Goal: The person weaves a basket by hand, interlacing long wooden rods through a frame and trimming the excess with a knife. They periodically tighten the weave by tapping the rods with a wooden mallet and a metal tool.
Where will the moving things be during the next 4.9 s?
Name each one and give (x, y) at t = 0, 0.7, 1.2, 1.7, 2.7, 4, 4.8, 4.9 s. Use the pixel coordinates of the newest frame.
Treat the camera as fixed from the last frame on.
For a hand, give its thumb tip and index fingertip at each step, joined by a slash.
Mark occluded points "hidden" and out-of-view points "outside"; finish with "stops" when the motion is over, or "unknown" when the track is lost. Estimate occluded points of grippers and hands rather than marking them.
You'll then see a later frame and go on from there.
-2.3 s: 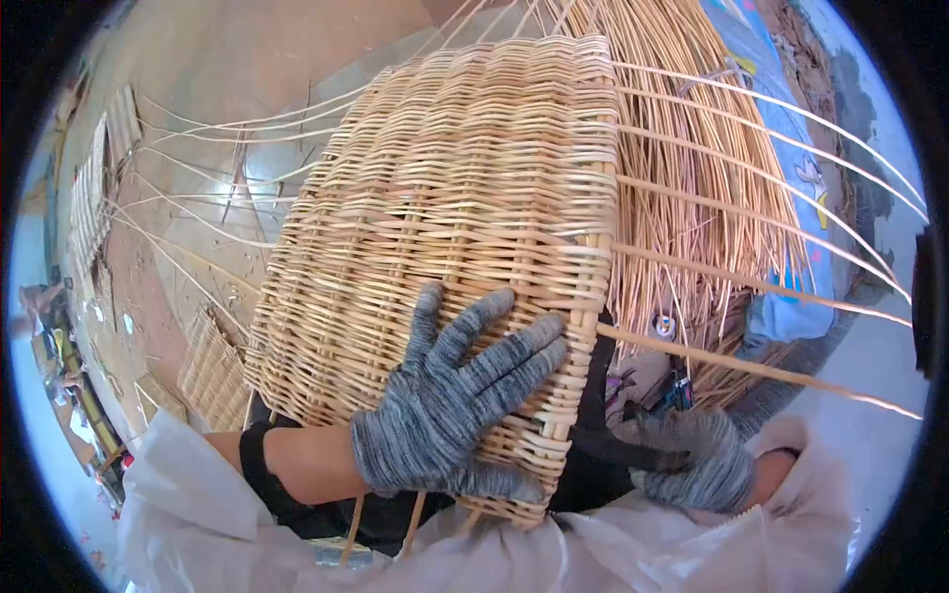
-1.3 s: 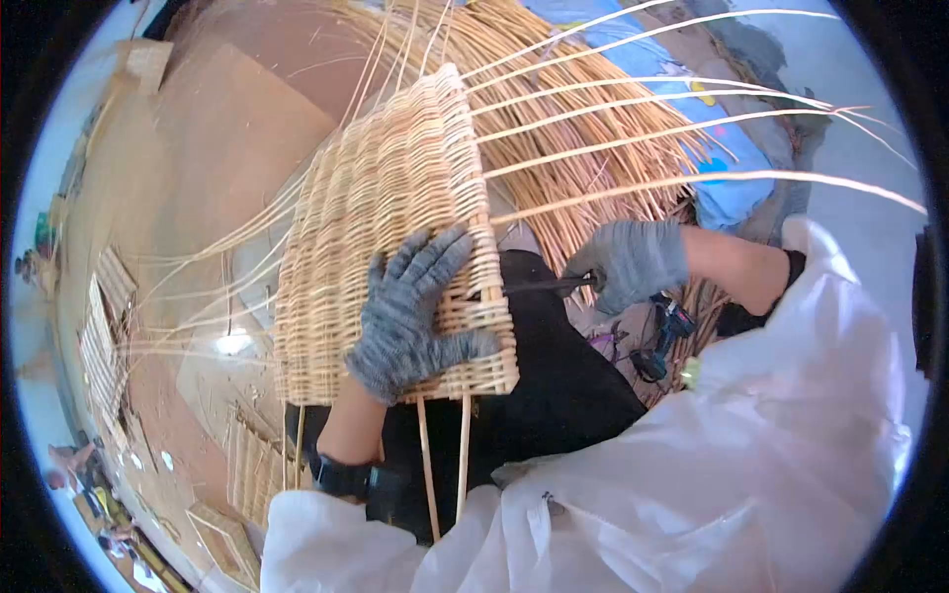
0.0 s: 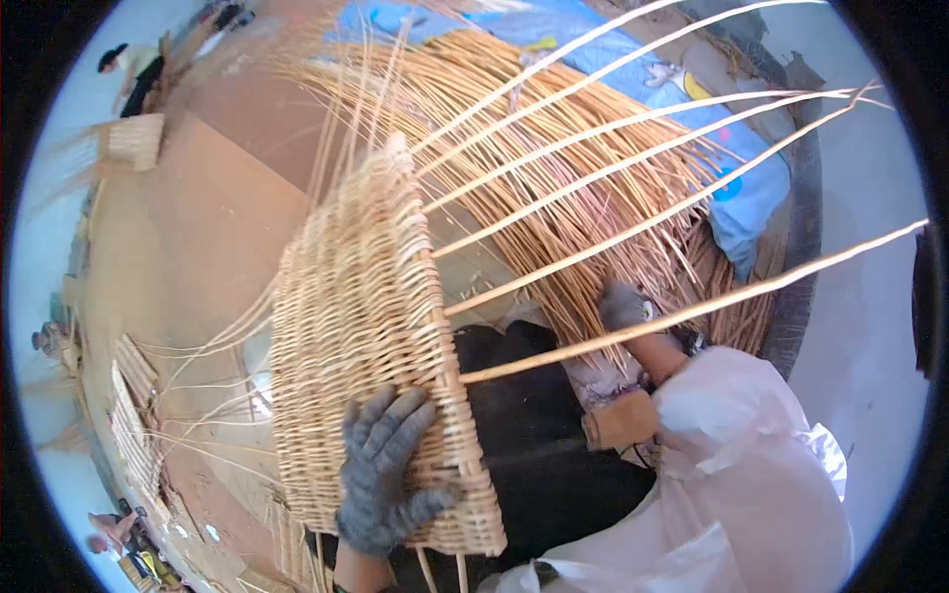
woven wicker basket base: (371, 356) (339, 506) (302, 580) outside (354, 419) (358, 405) (362, 386) (363, 388)
knife with wooden handle: (571, 436) (571, 436) (571, 436) (571, 436) (571, 436) (580, 434) (600, 417) (594, 413)
long willow rod: hidden (858, 370) (883, 459) hidden (713, 423) (693, 471) (675, 423) (670, 420)
long willow rod: hidden (843, 389) hidden hidden (374, 331) (374, 320) (385, 305) (381, 301)
left hand: (469, 497)/(429, 410) (456, 555)/(439, 496) outside/(397, 588) outside/(462, 584) (481, 508)/(426, 406) (486, 518)/(443, 423) (490, 508)/(446, 408) (492, 506)/(444, 406)
right hand: (601, 298)/(602, 283) (827, 413)/(826, 381) (671, 446)/(677, 431) unknown

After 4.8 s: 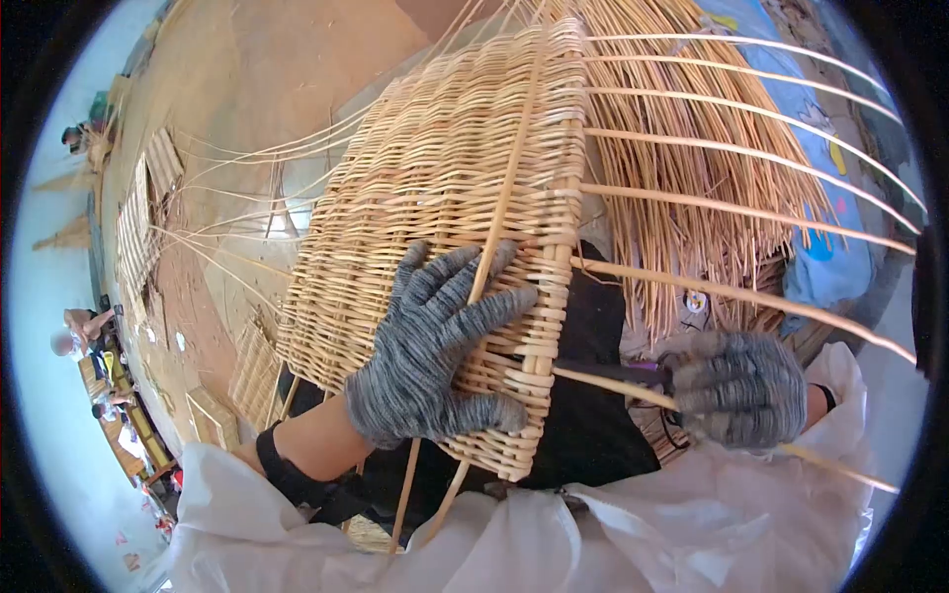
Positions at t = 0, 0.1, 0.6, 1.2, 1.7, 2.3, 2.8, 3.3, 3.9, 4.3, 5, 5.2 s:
woven wicker basket base: (445, 230) (447, 232) (431, 250) (442, 208) (421, 203) (416, 244) (436, 228) (433, 223) (430, 222) (421, 257) (429, 231) (419, 237)
knife with wooden handle: (652, 377) (651, 370) (670, 378) (670, 378) (670, 378) (670, 378) (646, 356) (637, 357) (641, 374) (655, 381) (642, 348) (652, 365)
long willow rod: (719, 421) (719, 415) (717, 468) (727, 446) (716, 429) (752, 421) (755, 402) (755, 402) (755, 402) (755, 402) (737, 398) (737, 380)
long willow rod: (516, 156) (515, 149) (499, 164) (525, 141) (507, 122) (497, 153) (514, 140) (511, 142) (500, 147) (492, 151) (503, 144) (501, 124)
left hand: (522, 420)/(529, 293) (523, 419)/(528, 290) (511, 438)/(525, 303) (514, 392)/(527, 273) (517, 396)/(522, 262) (511, 426)/(521, 296) (527, 411)/(533, 280) (524, 415)/(534, 277) (517, 412)/(524, 285) (516, 422)/(526, 294) (527, 397)/(530, 269) (519, 416)/(528, 281)
right hand: (700, 435)/(689, 427) (689, 430)/(687, 413) (672, 512)/(687, 501) (657, 417)/(664, 410) (683, 408)/(669, 416) (704, 448)/(716, 427) (643, 372)/(629, 344) (643, 372)/(639, 347) (640, 413)/(625, 383) (656, 442)/(672, 379) (669, 411)/(660, 392) (639, 406)/(645, 370)

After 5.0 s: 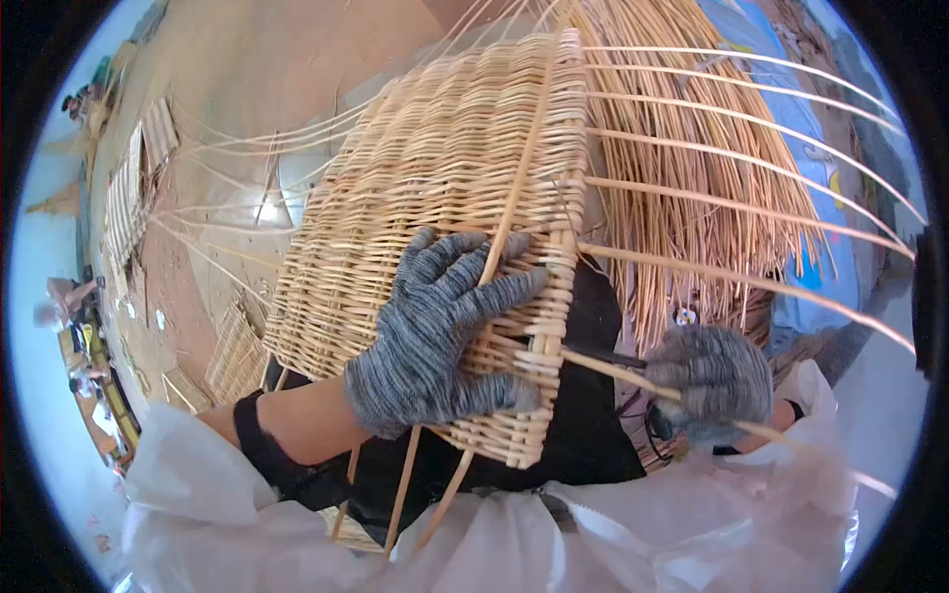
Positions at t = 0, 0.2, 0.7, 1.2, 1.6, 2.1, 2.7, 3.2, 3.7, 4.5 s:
woven wicker basket base: (442, 230) (432, 236) (437, 266) (467, 287) (481, 270) (472, 261) (448, 240) (447, 219) (439, 214) (422, 217)
knife with wooden handle: (641, 363) (651, 383) (753, 384) (626, 490) (618, 496) (634, 508) (631, 476) (634, 472) (629, 452) (629, 441)
long willow rod: (727, 417) (731, 394) stops
long willow rod: (528, 148) (531, 128) (523, 148) (564, 220) (554, 217) (562, 206) (546, 184) (541, 169) (528, 168) (528, 167)
left hand: (530, 407)/(543, 279) (521, 426)/(541, 291) (510, 456)/(537, 304) (500, 497)/(548, 346) (501, 496)/(547, 343) (521, 476)/(561, 338) (505, 478)/(535, 327) (504, 473)/(531, 314) (508, 461)/(525, 296) (498, 448)/(520, 289)
right hand: (665, 427)/(659, 408) (638, 421)/(646, 386) (708, 419)/(715, 387) (640, 536)/(633, 479) (644, 528)/(628, 484) (645, 547)/(645, 493) (655, 519)/(641, 464) (649, 505)/(630, 456) (651, 478)/(637, 447) (650, 460)/(617, 418)

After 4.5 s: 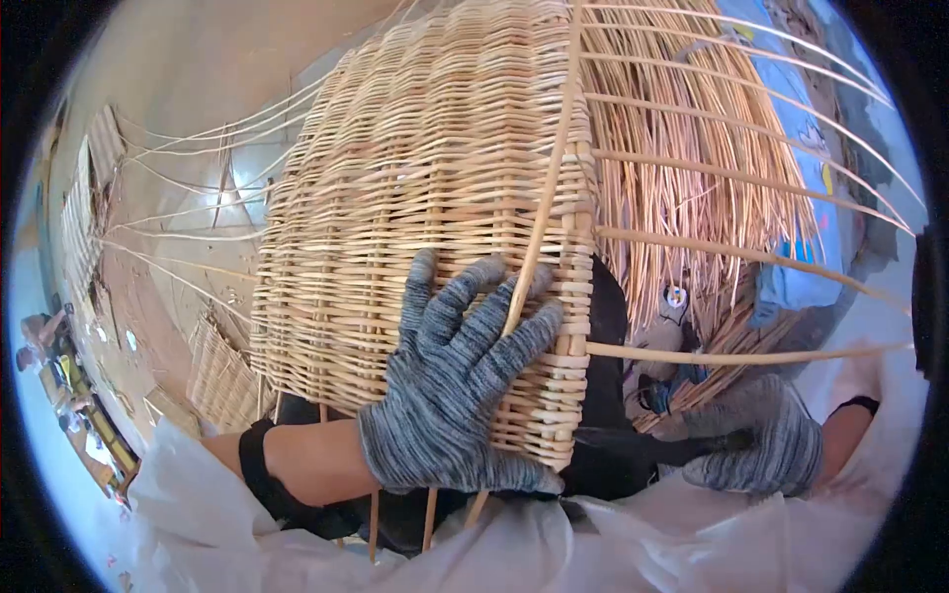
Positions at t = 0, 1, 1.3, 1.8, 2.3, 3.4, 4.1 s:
woven wicker basket base: (430, 225) (422, 238) (422, 231) (422, 225) (394, 274) (385, 337) (422, 201)
knife with wooden handle: (667, 448) (660, 421) (664, 414) (651, 442) (644, 451) (675, 388) (675, 388)
long willow rod: (749, 359) (749, 359) (749, 359) (749, 359) (749, 359) (839, 353) (782, 273)
long willow rod: (556, 163) (561, 164) (562, 153) (560, 149) (553, 163) (561, 199) (548, 114)
left hand: (542, 469)/(556, 308) (547, 478)/(558, 310) (552, 472)/(557, 308) (544, 467)/(554, 302) (542, 497)/(555, 345) (533, 497)/(536, 376) (564, 469)/(561, 305)
right hand: (685, 462)/(657, 430) (678, 442)/(648, 407) (674, 445)/(643, 415) (657, 452)/(631, 417) (682, 497)/(612, 495) (652, 382)/(643, 339) (648, 342)/(618, 306)

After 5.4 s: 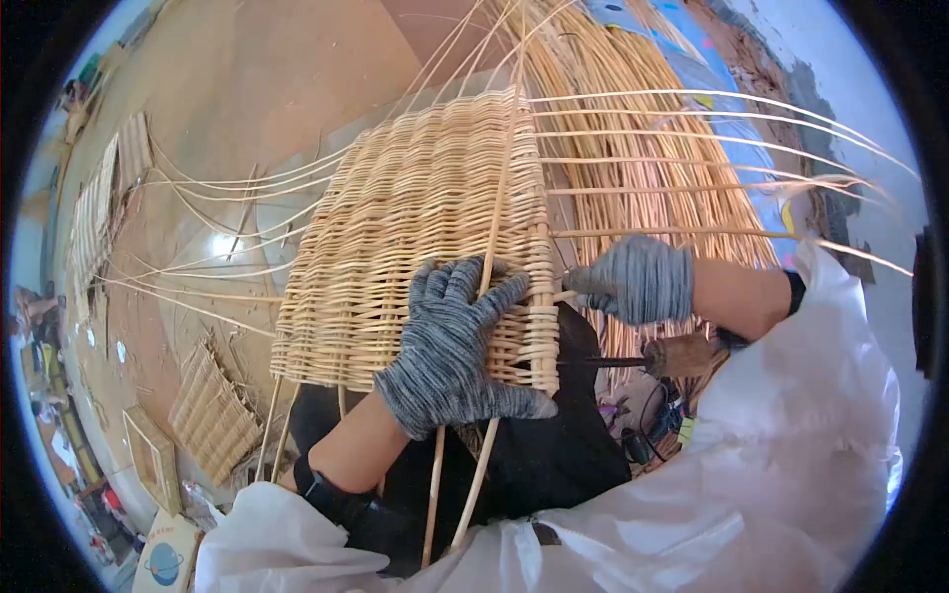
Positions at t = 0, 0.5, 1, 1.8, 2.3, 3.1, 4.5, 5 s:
woven wicker basket base: (427, 245) (430, 235) (416, 236) (457, 316) (488, 295) (459, 282) (440, 281) (471, 228)
long willow rod: (712, 245) (699, 271) (708, 239) (725, 307) stops
long willow rod: (506, 163) (509, 173) (511, 159) (753, 436) (704, 453) (714, 433) (700, 507) (735, 470)
left hand: (541, 417)/(522, 287) (546, 402)/(518, 277) (539, 406)/(513, 277) (548, 477)/(616, 476) (510, 423)/(530, 377) (520, 446)/(537, 329) (512, 479)/(538, 331) (548, 410)/(557, 283)
right hand: (583, 312)/(588, 304) (565, 310)/(575, 308) (583, 303)/(582, 296) (683, 497)/(675, 463) (770, 465)/(766, 460) (751, 456)/(754, 444) (609, 522)/(617, 509) (573, 362)/(577, 351)

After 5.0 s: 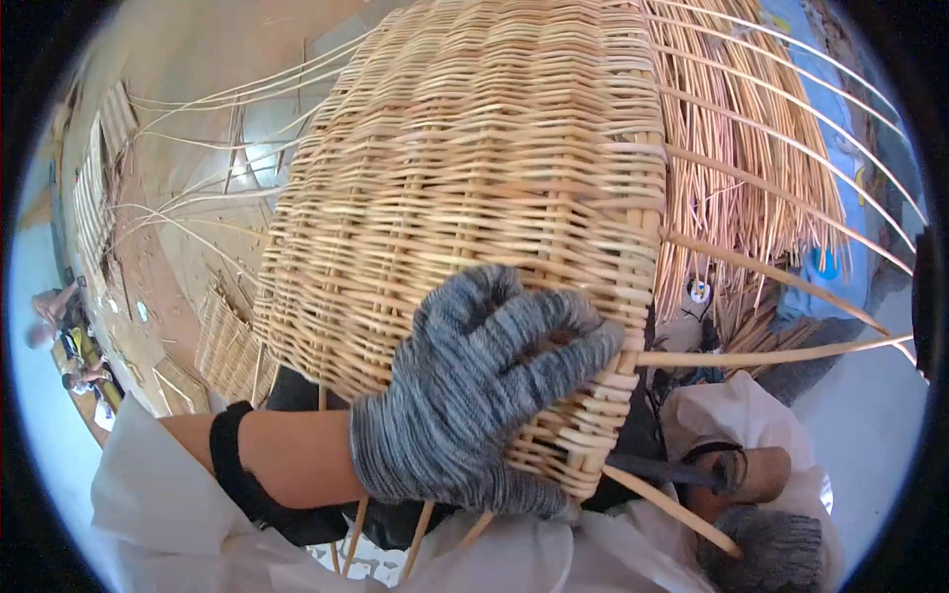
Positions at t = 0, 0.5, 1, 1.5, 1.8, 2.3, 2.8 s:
woven wicker basket base: (474, 222) (437, 202) (412, 315) (479, 372) (455, 346) (472, 377) (458, 311)
knife with wooden handle: (700, 476) (700, 476) (690, 443) (649, 388) (665, 393) hidden hidden
long willow rod: (734, 549) (717, 517) (781, 533) (781, 533) (781, 533) (781, 533) (831, 450)
left hand: (555, 500)/(602, 337) (545, 509)/(591, 336) (549, 512)/(613, 430) (554, 518)/(609, 448) (553, 515)/(601, 439) (577, 506)/(623, 414) (592, 496)/(613, 391)
right hand: (604, 411)/(611, 394) (605, 412)/(611, 392) (692, 577)/(715, 539) (657, 516)/(661, 448) (683, 510)/(691, 468) (674, 550)/(683, 522) (673, 468)/(679, 445)

